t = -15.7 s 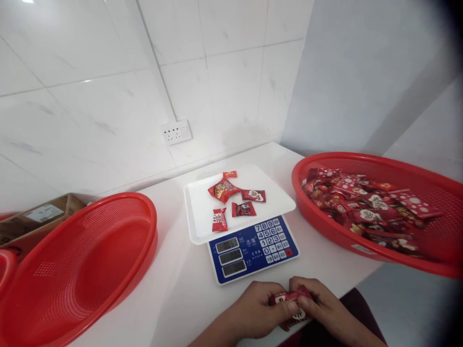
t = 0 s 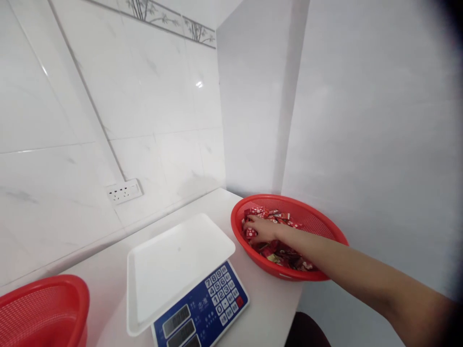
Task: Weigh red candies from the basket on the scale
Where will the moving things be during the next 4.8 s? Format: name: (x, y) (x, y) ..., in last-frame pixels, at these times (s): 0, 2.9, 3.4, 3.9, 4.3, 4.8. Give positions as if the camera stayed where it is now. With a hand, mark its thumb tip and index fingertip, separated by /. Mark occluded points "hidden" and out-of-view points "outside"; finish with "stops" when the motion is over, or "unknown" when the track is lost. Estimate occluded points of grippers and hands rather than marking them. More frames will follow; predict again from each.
small red candy with white pattern: (250, 232) (172, 250) stops
small orange candy: hidden hidden hidden outside (160, 287) (177, 263)
dark red and black candy packet: hidden (228, 221) (270, 220) (270, 224) (259, 343) (266, 334)
right hand: (253, 241)/(245, 229) (225, 226)/(221, 220) (270, 229)/(270, 228) (266, 230)/(260, 226) outside/(252, 342) (266, 330)/(256, 329)

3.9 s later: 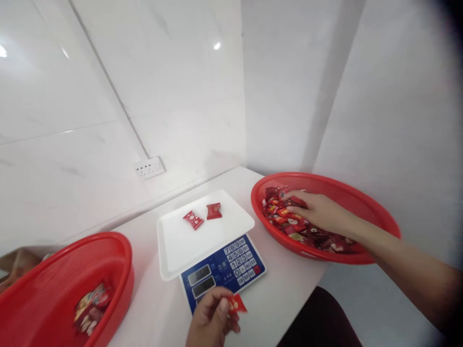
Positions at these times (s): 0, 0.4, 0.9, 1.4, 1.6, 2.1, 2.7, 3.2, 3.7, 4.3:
small orange candy: (235, 305) (184, 249) (198, 231) stops
dark red and black candy packet: (295, 201) (277, 302) (283, 296) (254, 308) (251, 309) (253, 310) (249, 315) (246, 313) (245, 310) (242, 253)
left hand: (221, 295)/(224, 291) (181, 257)/(178, 252) (197, 236)/(195, 228) (257, 321)/(256, 308) (250, 318)/(249, 312) (254, 318)/(252, 314) (252, 319)/(249, 313) (245, 318)/(238, 329) (236, 312)/(234, 323) (201, 306)/(211, 312)
right hand: (290, 207)/(283, 203) (272, 308)/(267, 301) (282, 295)/(272, 292) (255, 308)/(247, 302) (251, 305)/(245, 306) (251, 302)/(267, 314) (250, 303)/(257, 319) (247, 305)/(255, 319) (244, 304)/(250, 315) (243, 256)/(246, 260)

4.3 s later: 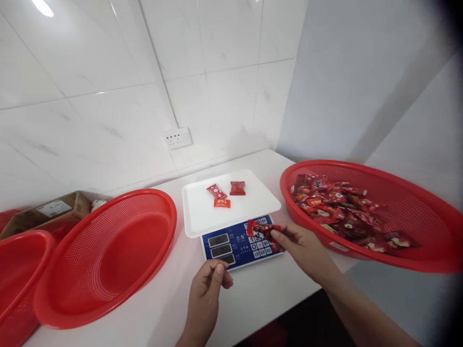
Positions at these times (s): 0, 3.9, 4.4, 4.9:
dark red and black candy packet: (262, 230) (238, 200) stops
red and white candy packet: hidden (344, 186) (348, 186) (326, 192)
right hand: (269, 231)/(269, 236) (353, 201)/(342, 186) (363, 192)/(354, 185) (338, 194)/(339, 202)

